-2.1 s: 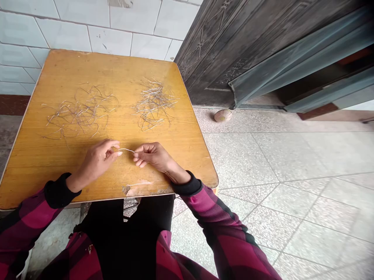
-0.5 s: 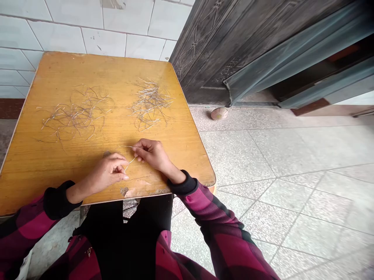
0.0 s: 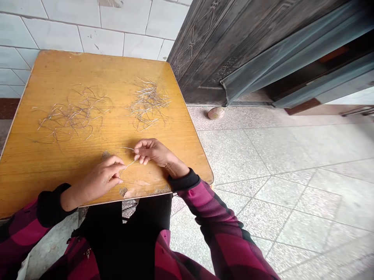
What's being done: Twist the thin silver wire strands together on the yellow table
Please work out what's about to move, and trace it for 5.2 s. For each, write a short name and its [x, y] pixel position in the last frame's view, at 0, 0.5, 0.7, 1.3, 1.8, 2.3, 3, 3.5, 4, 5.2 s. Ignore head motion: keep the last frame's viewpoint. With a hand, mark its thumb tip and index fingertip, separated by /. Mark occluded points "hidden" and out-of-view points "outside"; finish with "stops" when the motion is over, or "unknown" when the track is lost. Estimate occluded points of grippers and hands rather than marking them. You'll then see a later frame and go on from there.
thin silver wire strand: [134, 158] [131, 154] [131, 154] [128, 155] [128, 158] [128, 165] [127, 164] [125, 153] stops
left hand: [119, 175]/[126, 172] [117, 173]/[127, 167] [116, 172]/[126, 167] [127, 176]/[125, 155] [126, 180]/[125, 156] [116, 170]/[124, 169] [116, 169]/[121, 169] [119, 167]/[119, 163] [111, 160]/[114, 160] [49, 182]/[51, 177]
right hand: [133, 151]/[135, 152] [130, 150]/[130, 153] [130, 149]/[130, 153] [140, 147]/[138, 146] [134, 176]/[133, 178] [136, 168]/[133, 166] [141, 169]/[131, 162] [146, 174]/[141, 169] [152, 171]/[148, 169] [134, 172]/[131, 172]

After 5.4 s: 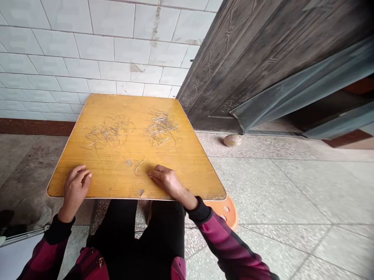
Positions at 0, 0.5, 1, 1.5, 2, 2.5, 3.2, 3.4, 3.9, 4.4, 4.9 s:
thin silver wire strand: [140, 164] [163, 142] hidden hidden hidden hidden hidden hidden hidden hidden hidden
thin silver wire strand: hidden hidden hidden [99, 128] [112, 134] [148, 158] [154, 158] [155, 161] [147, 162] [149, 168] [148, 174]
left hand: [89, 174]/[91, 172] [86, 149]/[87, 149] [103, 147]/[103, 151] [94, 130]/[95, 132] [106, 133]/[104, 135] [138, 153]/[136, 156] [147, 168]/[146, 167] [147, 171]/[146, 170] [146, 164]/[143, 168] [148, 166]/[144, 175] [148, 173]/[142, 178]
right hand: [150, 174]/[150, 177] [166, 138]/[165, 140] [166, 148]/[163, 146] [164, 150]/[161, 150] [162, 151]/[159, 151] [160, 158]/[158, 149] [164, 148]/[163, 148] [162, 149]/[158, 148] [149, 162]/[145, 162] [151, 167]/[148, 174] [150, 173]/[148, 179]

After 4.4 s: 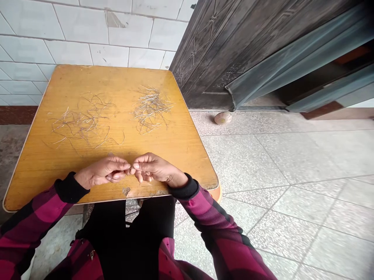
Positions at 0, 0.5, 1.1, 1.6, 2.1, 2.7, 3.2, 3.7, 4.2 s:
thin silver wire strand: [132, 166] [131, 174] [138, 174] [137, 165] [139, 168] [141, 165] [139, 160] [140, 162] [138, 157]
left hand: [130, 165]/[127, 174] [130, 172]/[124, 179] [129, 175]/[122, 180] [117, 165]/[110, 172] [138, 171]/[132, 176] [136, 167]/[135, 171] [135, 161]/[130, 165] [137, 162]/[130, 166] [132, 155]/[127, 158]
right hand: [134, 166]/[131, 173] [132, 173]/[131, 178] [140, 174]/[141, 178] [151, 167]/[152, 171] [144, 171]/[143, 174] [147, 165]/[145, 168] [146, 167]/[141, 164] [146, 166]/[143, 168] [149, 169]/[142, 162]

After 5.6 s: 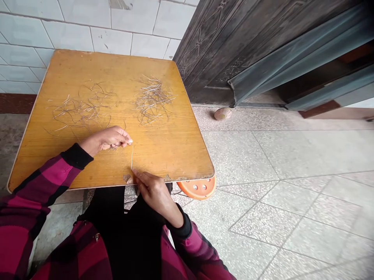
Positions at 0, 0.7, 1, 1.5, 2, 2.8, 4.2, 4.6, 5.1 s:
thin silver wire strand: [132, 155] [132, 156] [132, 156] [128, 156] [125, 159] [127, 159] [128, 159] [129, 155] [129, 154]
left hand: [130, 144]/[127, 145] [136, 145]/[128, 144] [130, 147]/[125, 146] [131, 145]/[128, 144] [132, 153]/[130, 153] [131, 155]/[130, 156] [126, 157]/[121, 165] stops
right hand: [139, 179]/[130, 168] [137, 180]/[128, 170] [141, 181]/[131, 171] [131, 182]/[124, 169] [124, 178]/[115, 174] [120, 177]/[115, 177] [130, 160]/[129, 162] [136, 161]/[133, 164] [146, 156]/[144, 161]

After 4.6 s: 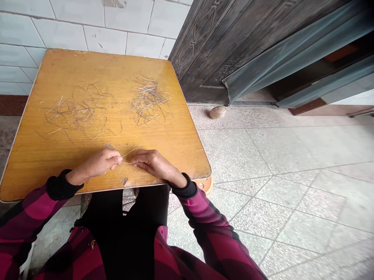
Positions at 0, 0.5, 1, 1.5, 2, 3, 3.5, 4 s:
thin silver wire strand: [126, 158] [125, 157] [137, 150] [133, 148] [135, 158] stops
left hand: [122, 159]/[115, 167] [121, 159]/[115, 167] [124, 161]/[115, 169] [122, 142]/[122, 139] [132, 168]/[129, 145] [105, 129]/[106, 125] [106, 134]/[106, 129] [89, 130]/[91, 129]
right hand: [133, 164]/[130, 166] [143, 158]/[141, 163] [142, 141]/[142, 145] [137, 144]/[138, 148] [141, 143]/[140, 145] [147, 170]/[143, 168] [155, 267]/[147, 274] unknown

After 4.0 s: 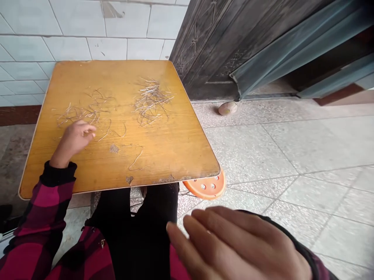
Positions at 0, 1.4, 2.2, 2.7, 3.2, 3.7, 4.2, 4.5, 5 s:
thin silver wire strand: [136, 159] [130, 145] hidden hidden hidden hidden hidden hidden hidden
thin silver wire strand: hidden [108, 126] [120, 146] [129, 150] [125, 144] [130, 157] [128, 157] [130, 156] [134, 153]
left hand: [95, 133]/[97, 132] [104, 137]/[104, 138] [117, 144]/[115, 149] [125, 149]/[124, 154] [120, 145]/[124, 152] [123, 158]/[122, 163] [125, 157]/[123, 163] [125, 155]/[122, 162] [125, 156]/[120, 162]

